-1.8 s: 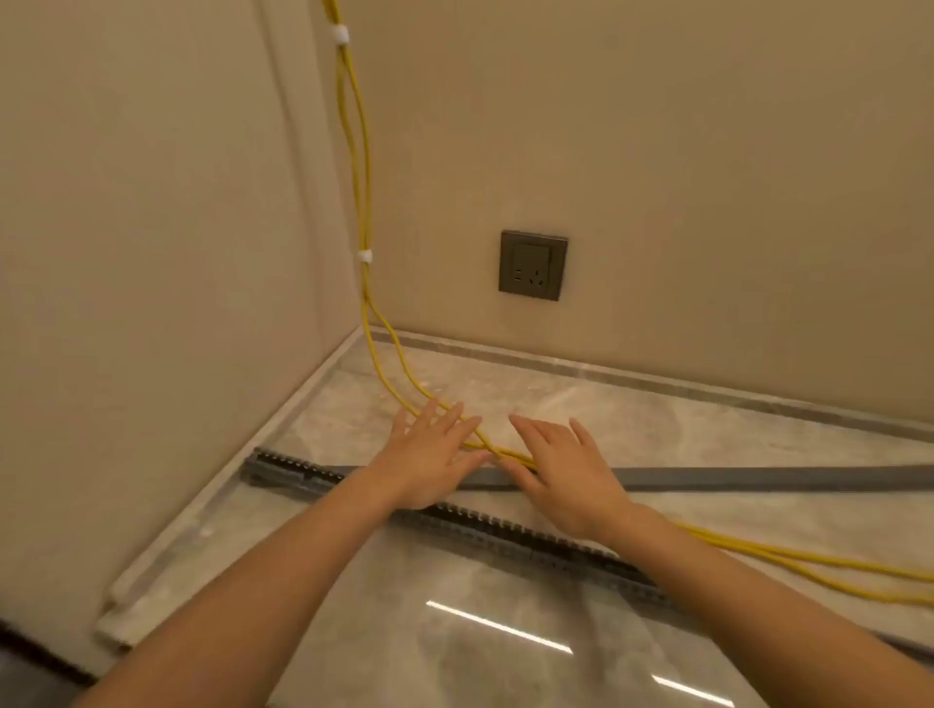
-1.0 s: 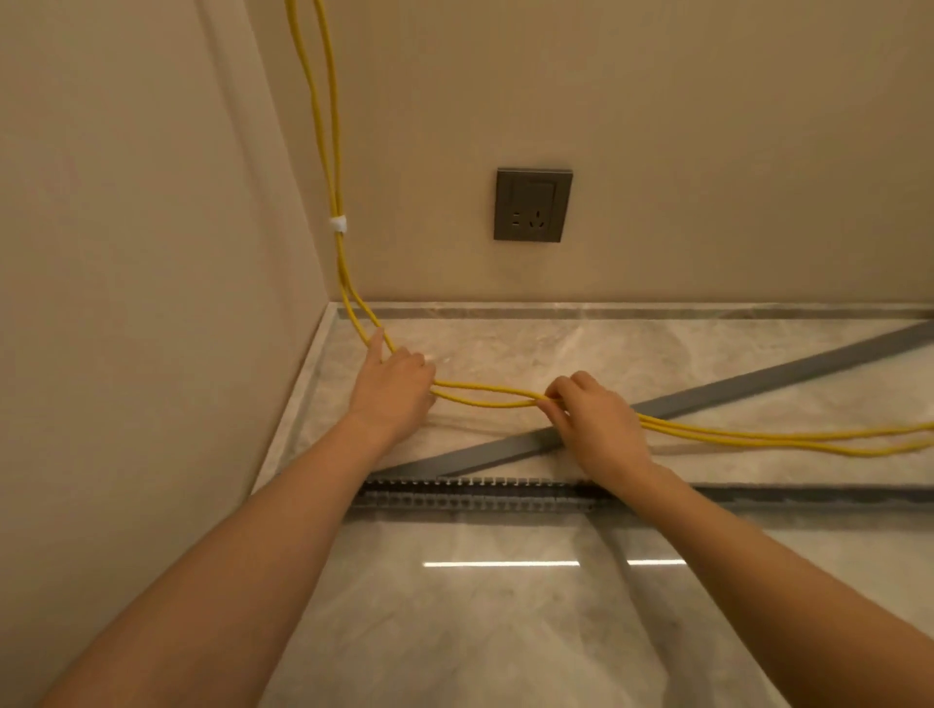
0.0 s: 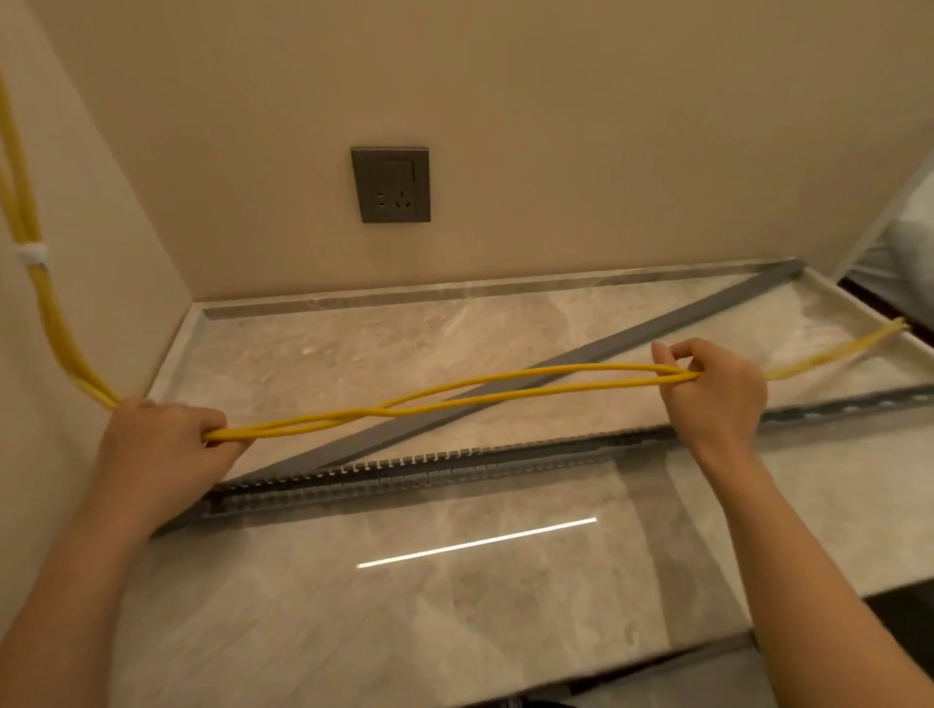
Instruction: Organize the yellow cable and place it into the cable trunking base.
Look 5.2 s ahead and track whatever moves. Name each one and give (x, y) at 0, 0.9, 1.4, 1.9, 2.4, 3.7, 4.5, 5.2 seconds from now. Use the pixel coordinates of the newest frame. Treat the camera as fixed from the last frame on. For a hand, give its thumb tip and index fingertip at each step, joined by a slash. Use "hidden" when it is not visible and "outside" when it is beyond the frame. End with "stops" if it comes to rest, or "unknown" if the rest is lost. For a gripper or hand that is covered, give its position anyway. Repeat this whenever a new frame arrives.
yellow cable bundle: (423, 407) (349, 468) (272, 492) (343, 465) (368, 449) (400, 468) (391, 374) (391, 374)
gray slotted trunking base: (620, 445) (620, 445) (620, 445) (620, 445) (620, 445) (620, 445) (552, 364) (529, 349)
left hand: (241, 444)/(200, 472) (176, 476)/(180, 462) (169, 484)/(156, 471) (207, 466)/(209, 446) (230, 477)/(230, 454) (264, 511)/(233, 477) (262, 407)/(225, 400) (333, 398)/(332, 374)
right hand: (661, 340)/(668, 361) (342, 478)/(369, 470) (277, 508)/(263, 461) (365, 472)/(370, 458) (394, 452)/(387, 444) (431, 494)/(419, 445) (408, 397)/(423, 364) (414, 367)/(416, 363)

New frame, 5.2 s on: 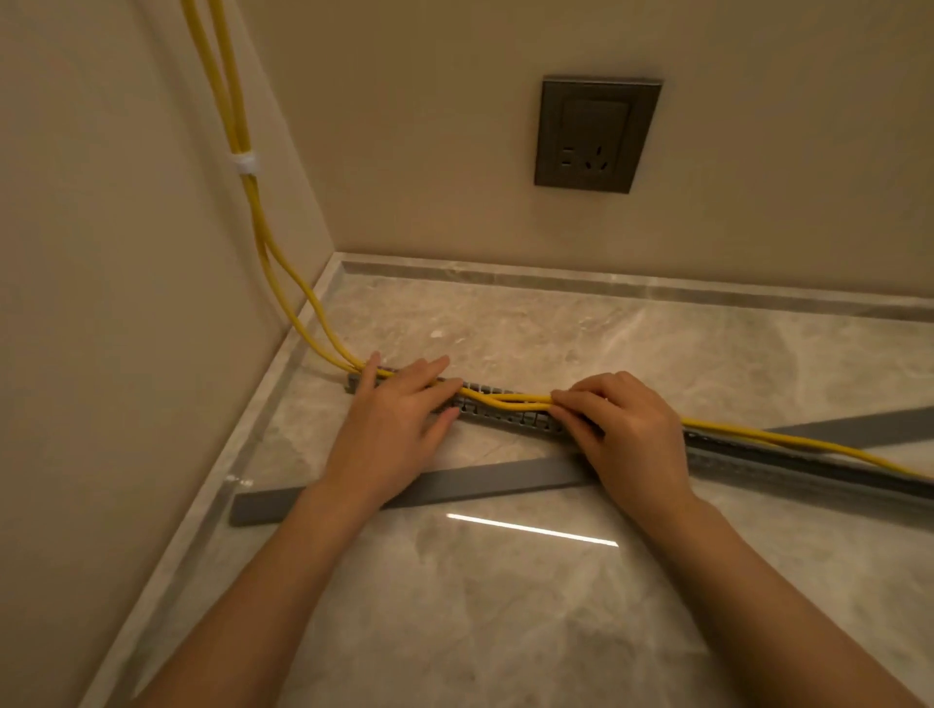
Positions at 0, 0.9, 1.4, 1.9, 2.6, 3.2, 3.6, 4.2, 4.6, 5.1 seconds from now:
yellow cable bundle: (525, 401) (531, 411) (594, 417) (636, 426) (630, 443) (761, 457) (762, 460) (769, 463) (847, 472) (905, 485)
gray slotted trunking base: (759, 458) (785, 475) stops
left hand: (451, 412)/(456, 381) (508, 447)/(502, 406) (557, 421)/(534, 407) (580, 453)/(582, 449) (611, 433)/(600, 429) (743, 455)/(717, 444) (755, 461)/(719, 448) (707, 472)/(697, 472) (836, 529)/(832, 503) (853, 517)/(846, 476)
right hand: (557, 400)/(561, 394) (550, 469)/(561, 411) (677, 423)/(695, 417) (679, 432)/(707, 433) (695, 476)/(702, 456) (841, 454)/(827, 439) (878, 451)/(916, 476) (890, 499)/(891, 479) (853, 546)/(862, 498) outside

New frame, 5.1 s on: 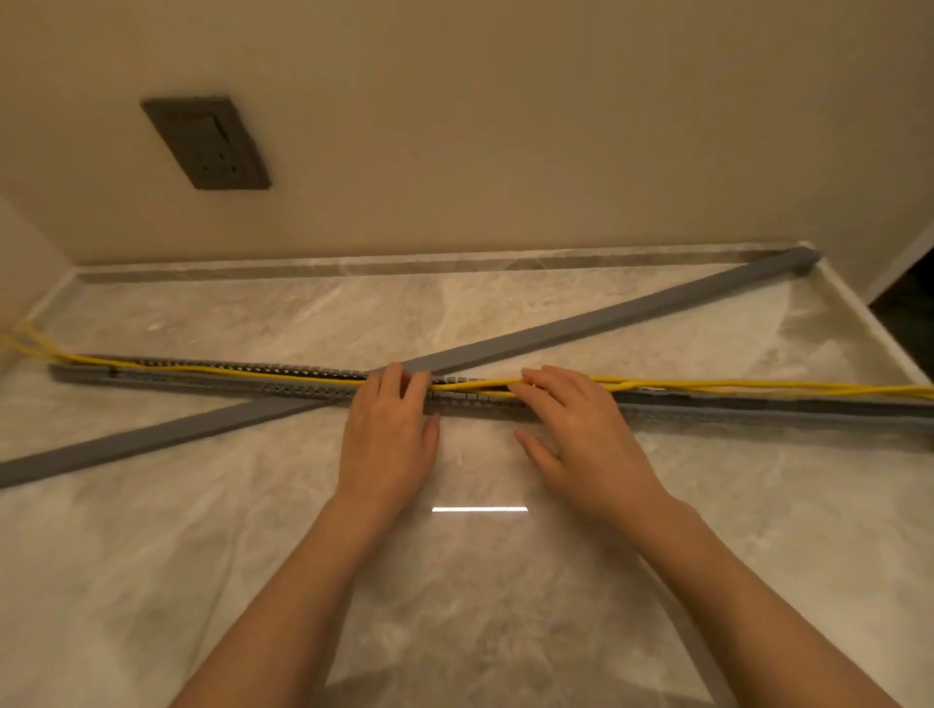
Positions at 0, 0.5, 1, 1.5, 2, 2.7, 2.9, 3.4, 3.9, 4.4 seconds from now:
yellow cable bundle: (452, 387) (474, 394) (526, 393) (457, 399) (496, 404) (599, 408) (608, 409) (613, 411) (616, 409) (622, 412)
left hand: (430, 419)/(423, 389) (450, 412)/(425, 408) (509, 401)/(503, 383) (570, 432)/(563, 426) (603, 421)/(595, 421) (726, 427)/(720, 412) (725, 432)/(721, 417) (721, 437)/(723, 431) (715, 438)/(733, 430) (773, 447)/(771, 432)
right hand: (523, 434)/(517, 387) (612, 378)/(621, 368) (623, 390)/(641, 387) (646, 450)/(636, 410) (647, 446)/(638, 386) (891, 384)/(871, 367) (873, 417)/(868, 391) (876, 394)/(898, 404) (860, 397)/(897, 410) (841, 411)/(900, 417)

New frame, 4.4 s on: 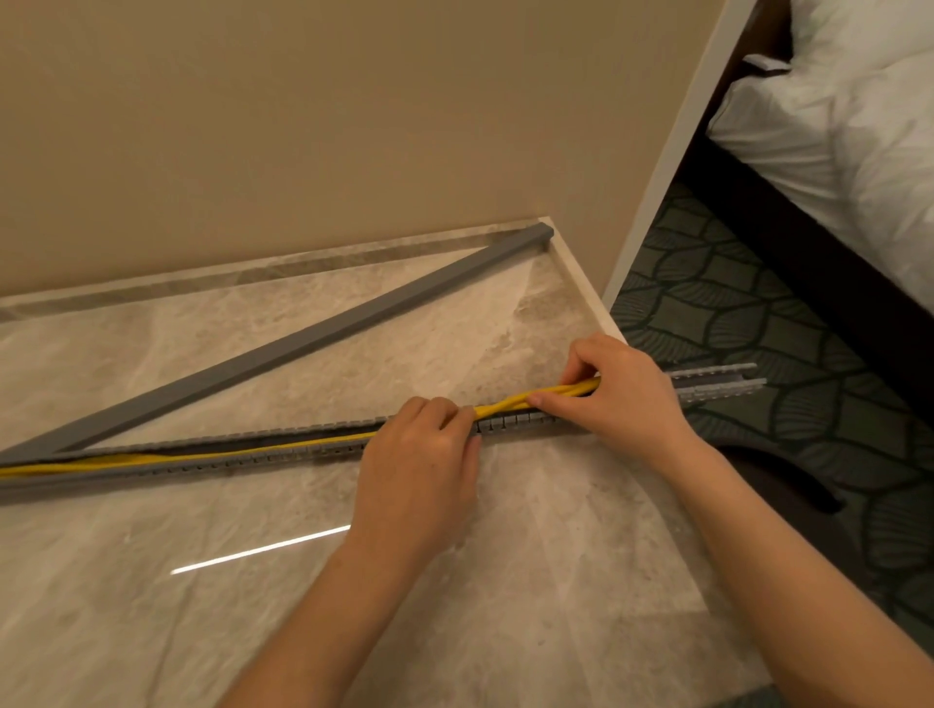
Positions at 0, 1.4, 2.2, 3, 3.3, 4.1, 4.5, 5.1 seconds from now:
yellow cable bundle: (292, 445) (358, 431) (365, 432) (371, 427) (374, 430) stops
left hand: (468, 447)/(465, 432) (543, 417)/(555, 378) (536, 424)/(552, 401) (577, 452)/(580, 399) (574, 456)/(577, 404) (567, 470)/(570, 415) (567, 470)/(572, 417) (598, 457)/(598, 384)
right hand: (530, 397)/(576, 394) (665, 363)/(626, 383) (753, 318)/(748, 347) (739, 338)/(692, 358) (752, 342)/(674, 390) (778, 329)/(772, 349) (759, 364)/(757, 362) (646, 429)/(654, 375)

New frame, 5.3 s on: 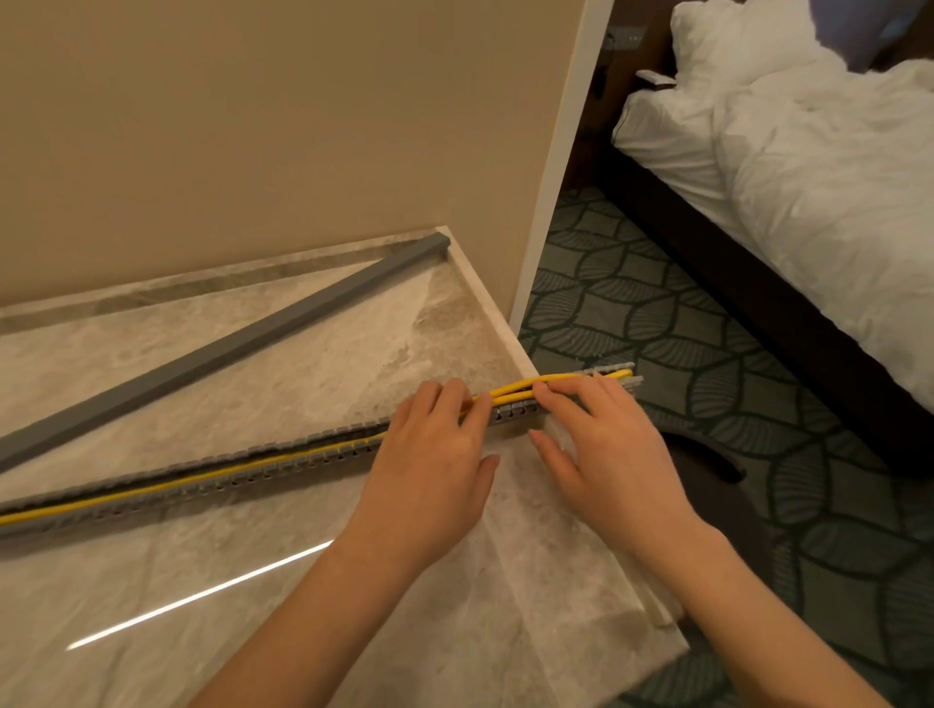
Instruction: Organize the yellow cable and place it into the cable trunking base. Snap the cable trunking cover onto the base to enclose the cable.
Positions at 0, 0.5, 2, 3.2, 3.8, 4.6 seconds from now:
yellow cable bundle: (255, 466) (258, 461) (245, 455) (118, 421) (118, 421) outside
left hand: (497, 458)/(486, 402) (485, 482)/(476, 415) (477, 461)/(473, 409) outside outside outside
right hand: (535, 435)/(541, 391) (516, 471)/(537, 385) (558, 427)/(569, 389) outside outside outside

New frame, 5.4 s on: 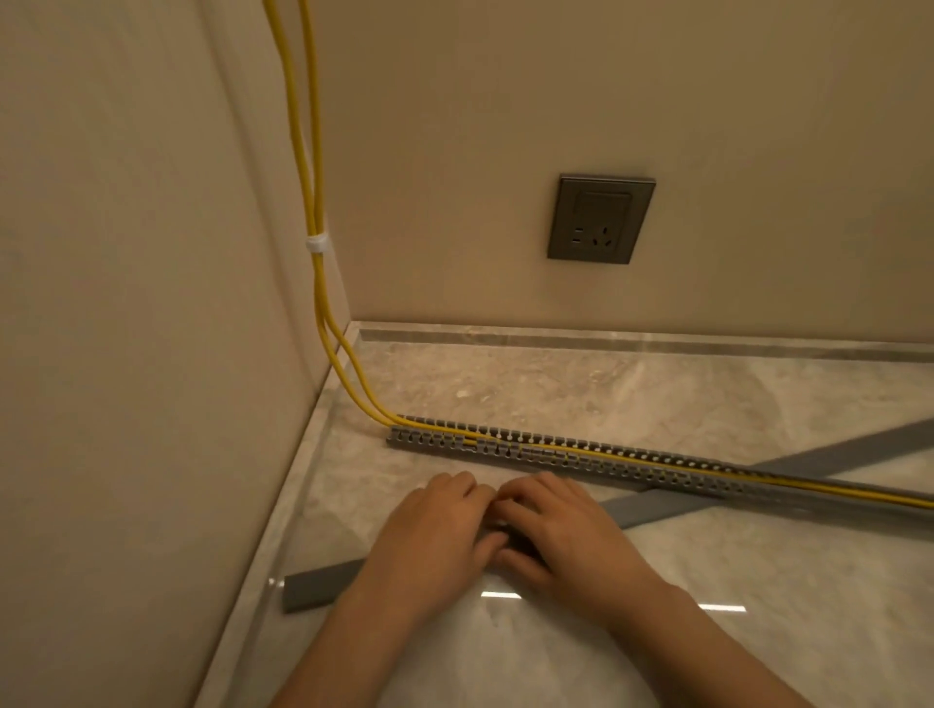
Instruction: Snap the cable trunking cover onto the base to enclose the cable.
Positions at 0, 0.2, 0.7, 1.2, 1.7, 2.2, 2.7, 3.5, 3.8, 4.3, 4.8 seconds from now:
yellow cable bundle: (642, 461) (642, 461) (642, 461) (642, 461) (642, 461) (642, 461) (676, 398) (693, 390) stops
gray slotted trunking base: (759, 486) (759, 486) (759, 486) (759, 486) (759, 486) (759, 486) (795, 419) (811, 412) stops
flat gray trunking cover: (679, 501) (673, 496) (636, 491) (648, 528) (653, 588) (686, 565) (656, 526) (663, 595) (664, 601) (639, 570) (692, 530)
left hand: (515, 521)/(509, 483) (531, 549)/(513, 496) (567, 535)/(543, 506) (584, 583)/(580, 592) (704, 687)/(624, 632) (727, 664)/(711, 598) (753, 634)/(720, 582) outside outside outside outside
right hand: (485, 550)/(484, 520) (548, 522)/(535, 500) (678, 509)/(681, 474) (698, 523)/(714, 531) (689, 515)/(749, 569) (786, 505)/(814, 485) (898, 405)/(891, 420) (896, 543)/(901, 607) outside outside outside

